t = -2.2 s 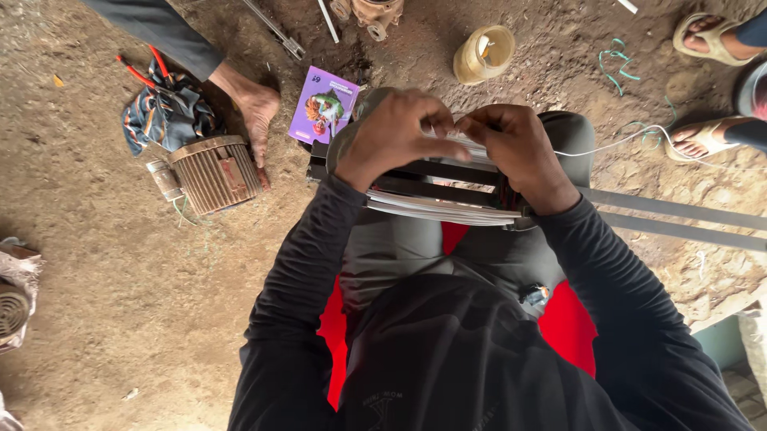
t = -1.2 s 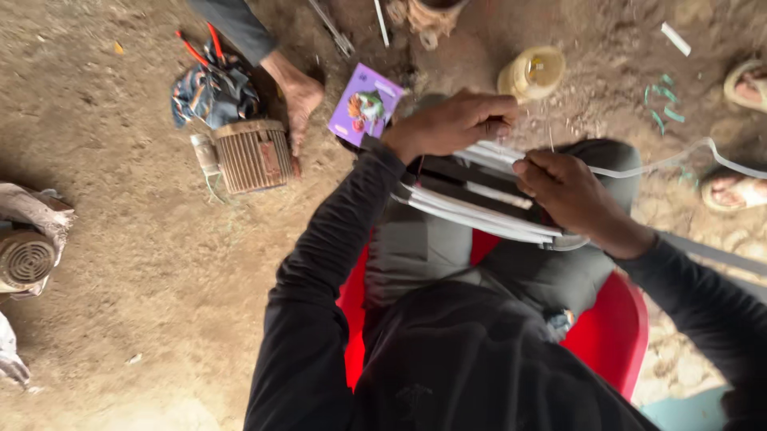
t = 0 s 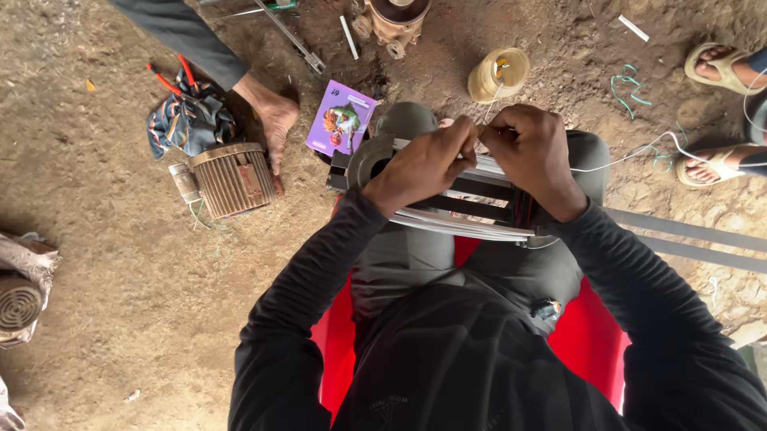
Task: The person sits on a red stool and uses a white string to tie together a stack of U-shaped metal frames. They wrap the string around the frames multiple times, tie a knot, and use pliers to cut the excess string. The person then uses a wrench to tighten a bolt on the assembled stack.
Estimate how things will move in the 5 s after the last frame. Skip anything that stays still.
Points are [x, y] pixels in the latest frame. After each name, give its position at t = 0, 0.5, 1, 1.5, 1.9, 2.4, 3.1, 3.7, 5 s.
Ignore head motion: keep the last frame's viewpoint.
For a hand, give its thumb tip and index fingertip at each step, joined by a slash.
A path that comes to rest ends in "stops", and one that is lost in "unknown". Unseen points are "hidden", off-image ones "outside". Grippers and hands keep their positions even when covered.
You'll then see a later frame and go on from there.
metal winding frame with white wire coils: [485, 206] [496, 197] [493, 203] [496, 200] [492, 202] [486, 202] [487, 194] stops
white tying string: [484, 120] [483, 117] [488, 137] [489, 140] [488, 142] [484, 140] [486, 134] stops
left hand: [473, 162]/[464, 144] [469, 156]/[467, 147] [471, 161]/[476, 155] [461, 162]/[466, 155] [461, 163]/[466, 156] [464, 161]/[469, 155] [462, 159]/[466, 152] stops
right hand: [487, 133]/[496, 134] [474, 131]/[486, 119] [487, 113]/[496, 114] [502, 119]/[506, 121] [489, 114]/[495, 121] [484, 113]/[492, 110] stops

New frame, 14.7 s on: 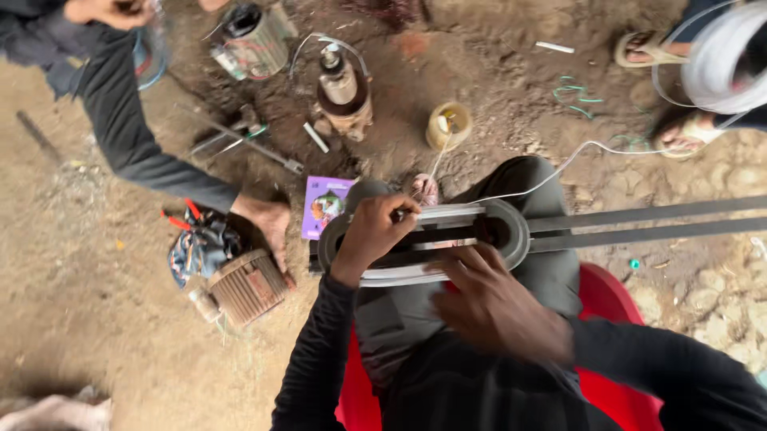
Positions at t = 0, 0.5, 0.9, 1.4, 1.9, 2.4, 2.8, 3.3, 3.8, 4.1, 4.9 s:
metal winding frame with white wire coils: [455, 233] [459, 239] [456, 237] [456, 236] [456, 237] [452, 237] [452, 237] [451, 242] [466, 241] [474, 226] [494, 240]
white tying string: [431, 177] [427, 190] [418, 201] [413, 204] [413, 201] [414, 206] [415, 201] [416, 207] [428, 209] [417, 185] hidden
left hand: [414, 213]/[413, 206] [413, 212]/[412, 200] [415, 210]/[414, 201] [406, 208]/[403, 197] [404, 200]/[400, 191] [411, 212]/[407, 204] [405, 215]/[400, 213] [406, 229]/[396, 224] [370, 207]/[364, 203] [285, 241]/[276, 236] [225, 261]/[224, 264]
right hand: [446, 315]/[445, 304] [430, 206]/[419, 189] [420, 213]/[419, 200] [421, 210]/[413, 201] [417, 211]/[420, 200] [416, 211]/[419, 199] [421, 196]/[427, 189] [422, 193]/[428, 189] [439, 194]/[444, 186] [443, 185]/[450, 177] [455, 197]/[460, 196]

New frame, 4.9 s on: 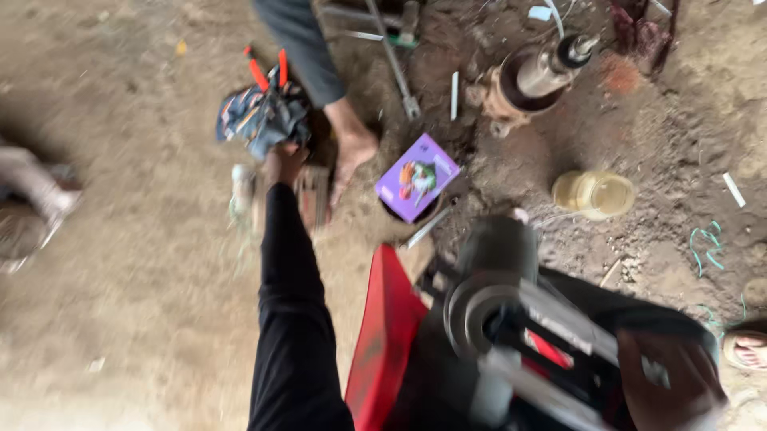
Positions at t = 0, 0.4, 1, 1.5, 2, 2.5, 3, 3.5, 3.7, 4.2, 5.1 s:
metal winding frame with white wire coils: [563, 353] [508, 361] [489, 357] [557, 401] [527, 358] stops
red-handled pliers: [270, 79] [248, 88] [258, 62] [336, 145] outside outside outside [608, 383] [605, 372] outside outside
white tying string: hidden hidden hidden hidden hidden [595, 307] [562, 325] [553, 324] [551, 323] [579, 303] [605, 302]
left hand: [309, 143]/[303, 142] [281, 98]/[266, 103] [284, 84]/[281, 98] [286, 167]/[303, 151] outside [598, 345]/[576, 310] [610, 333]/[611, 325] [621, 320]/[625, 306] [621, 318]/[624, 304] [625, 306]/[630, 292] [623, 300]/[628, 286]
right hand: [622, 345]/[630, 351] [577, 321]/[587, 310] [549, 319]/[581, 295] [540, 375]/[611, 343] outside outside outside outside/[621, 383] [602, 427]/[614, 373] outside outside

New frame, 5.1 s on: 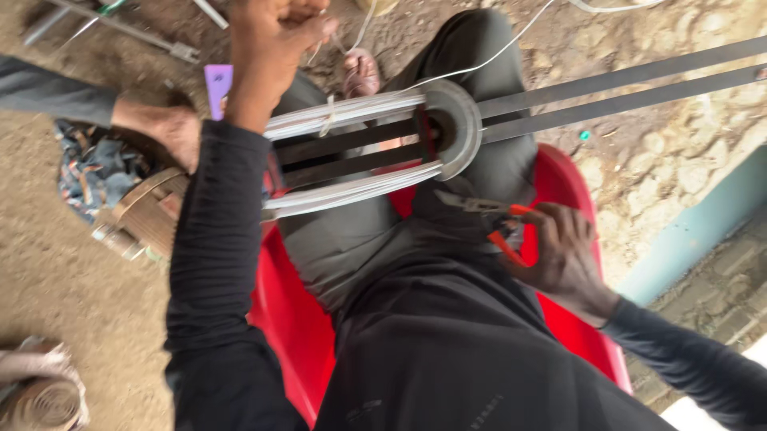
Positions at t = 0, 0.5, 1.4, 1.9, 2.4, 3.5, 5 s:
metal winding frame with white wire coils: [401, 146] [374, 152] [375, 135] [380, 155] [426, 139] [373, 151] [396, 150]
red-handled pliers: [503, 219] [486, 227] stops
white tying string: [336, 42] [344, 36] [363, 24] [363, 24] [410, 95] outside [327, 67]
left hand: [327, 25]/[318, 10] [373, 63]/outside [209, 128]/[223, 131] [226, 162]/[228, 170] [416, 159]/[407, 133] [296, 191]/[291, 191] [317, 168]/[308, 162]
right hand: [504, 253]/[520, 210] [392, 129]/outside [457, 56]/[444, 53] [434, 127]/[421, 128] [438, 95]/[428, 93] [325, 2]/outside [341, 152]/[344, 151]

